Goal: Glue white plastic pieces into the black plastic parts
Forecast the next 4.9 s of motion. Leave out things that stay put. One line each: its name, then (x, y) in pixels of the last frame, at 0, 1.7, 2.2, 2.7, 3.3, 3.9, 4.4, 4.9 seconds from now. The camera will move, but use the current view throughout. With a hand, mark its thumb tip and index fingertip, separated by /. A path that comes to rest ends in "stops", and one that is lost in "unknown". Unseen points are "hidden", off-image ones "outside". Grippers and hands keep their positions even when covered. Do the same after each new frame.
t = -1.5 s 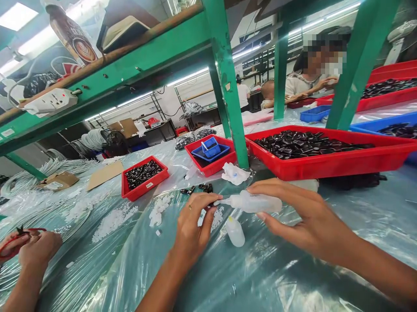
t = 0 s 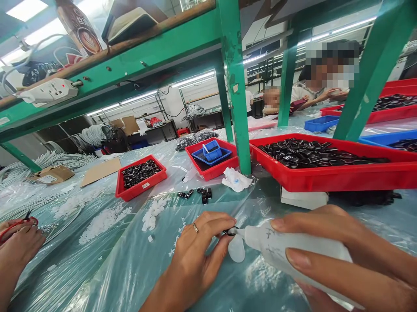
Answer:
translucent squeeze glue bottle: (300, 254) hidden (324, 199) (247, 205) (228, 196) stops
small black plastic part: (229, 231) (233, 230) (231, 227) (170, 187) (142, 184) (131, 192) (147, 188) (166, 193)
left hand: (225, 235)/(235, 225) (225, 234)/(237, 225) (221, 229)/(233, 220) (171, 190)/(175, 183) (140, 187)/(143, 178) (131, 193)/(135, 183) (148, 191)/(149, 184) (169, 196)/(169, 186)

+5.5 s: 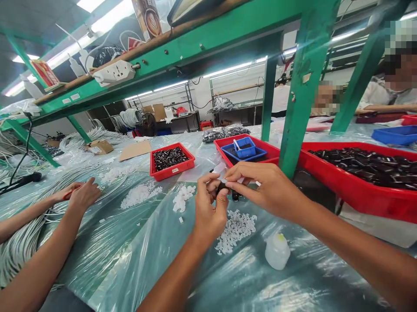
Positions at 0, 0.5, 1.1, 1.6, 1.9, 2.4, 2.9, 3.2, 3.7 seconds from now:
small black plastic part: (220, 187) (208, 181) (213, 191) (217, 194) (219, 192) (220, 192) (218, 189) (219, 189) (221, 193)
left hand: (225, 185)/(219, 176) (215, 180)/(217, 176) (222, 190)/(221, 187) (228, 188)/(222, 189) (231, 191)/(225, 188) (227, 189)/(229, 186) (224, 187)/(225, 182) (226, 187)/(227, 184) (230, 193)/(227, 184)
right hand: (227, 182)/(227, 187) (239, 181)/(229, 178) (262, 211)/(256, 217) (260, 211)/(254, 217) (258, 211)/(252, 215) (238, 190)/(238, 188) (231, 184)/(231, 182) (231, 183)/(231, 182) (232, 193)/(235, 185)

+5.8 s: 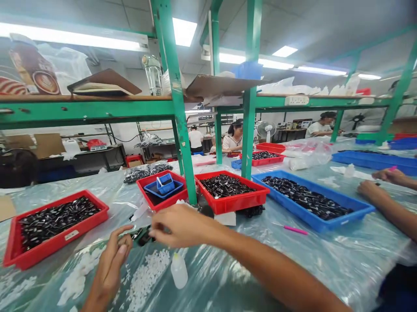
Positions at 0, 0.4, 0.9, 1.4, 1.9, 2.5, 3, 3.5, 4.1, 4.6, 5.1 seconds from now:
translucent squeeze glue bottle: (174, 227) (174, 227) (174, 227) (174, 227) (174, 227) (176, 223) (173, 221) (157, 223) (158, 226) (151, 232) (151, 233)
small black plastic part: (143, 236) (287, 168) hidden hidden hidden hidden hidden hidden hidden hidden hidden
small black plastic part: hidden hidden hidden hidden hidden (137, 248) (138, 239) (130, 232) (127, 239) (131, 239) (132, 237)
right hand: (155, 238)/(161, 238) (291, 175)/(292, 181) (235, 197)/(228, 200) (186, 244)/(182, 246) (181, 244)/(174, 229) (174, 231)/(176, 218) (172, 230)/(174, 219) (161, 232)/(160, 215) (166, 228)/(157, 221) (164, 230)/(150, 223) (164, 232)/(150, 226)

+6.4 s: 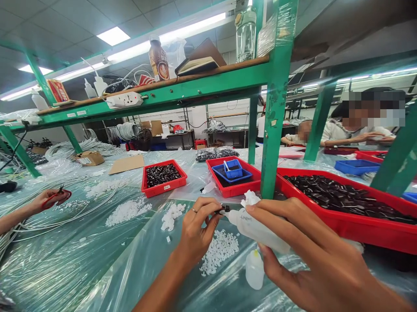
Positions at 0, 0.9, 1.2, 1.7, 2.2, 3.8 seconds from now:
translucent squeeze glue bottle: (259, 231) (261, 232) (262, 234) (263, 233) (268, 229) (253, 216)
small black plastic part: (223, 209) (223, 210) (224, 209) (224, 210) (224, 210) (209, 203)
left hand: (218, 211)/(223, 208) (218, 211)/(223, 207) (219, 213)/(224, 208) (219, 213)/(225, 208) (218, 214)/(225, 208) (213, 206)/(213, 201)
right hand: (271, 235)/(248, 213) (273, 237)/(247, 215) (274, 238)/(248, 215) (277, 239)/(250, 212) (277, 233)/(255, 201) (249, 223)/(253, 211)

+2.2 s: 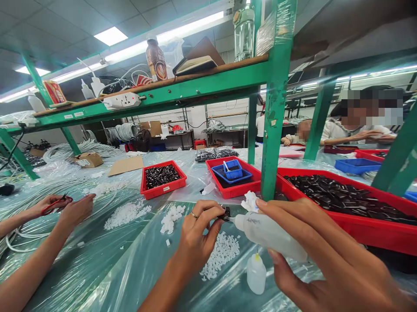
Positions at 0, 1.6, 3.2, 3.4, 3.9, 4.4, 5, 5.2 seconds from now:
translucent squeeze glue bottle: (270, 235) (254, 218) (251, 226) stops
small black plastic part: (224, 213) (209, 206) (165, 194) (177, 196) (200, 209) (201, 212) (200, 214) (198, 216)
left hand: (218, 217)/(225, 212) (213, 208)/(213, 203) (166, 195)/(167, 189) (179, 197)/(180, 192) (203, 210)/(205, 206) (206, 212)/(208, 209) (209, 210)/(204, 219) (205, 209)/(198, 223)
right hand: (280, 239)/(256, 206) (250, 225)/(253, 213) (173, 210)/(175, 206) (195, 178)/(196, 176) (206, 201)/(201, 208) (207, 206)/(204, 211) (231, 228)/(226, 232) (235, 236)/(230, 238)

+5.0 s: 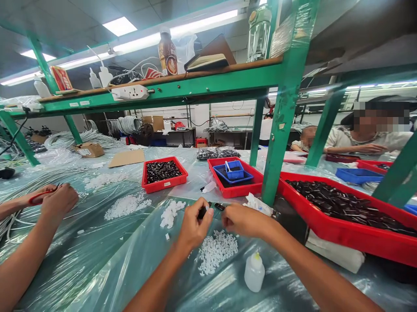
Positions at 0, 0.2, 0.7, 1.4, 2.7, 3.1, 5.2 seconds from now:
small black plastic part: (203, 211) (200, 213) (203, 212) (207, 210) (214, 219) (215, 218) (219, 210)
tiny white plastic piece: hidden hidden hidden (219, 207) (221, 215) hidden hidden
left hand: (212, 207)/(206, 216) (208, 207)/(200, 220) (211, 207)/(204, 219) (213, 208)/(210, 217) (223, 218)/(223, 226) (221, 221)/(221, 227) unknown
right hand: (231, 227)/(226, 230) (234, 235)/(229, 237) (233, 230)/(229, 234) (227, 220)/(225, 224) (218, 215)/(222, 210) (219, 217)/(223, 210) (220, 209)/(220, 207)

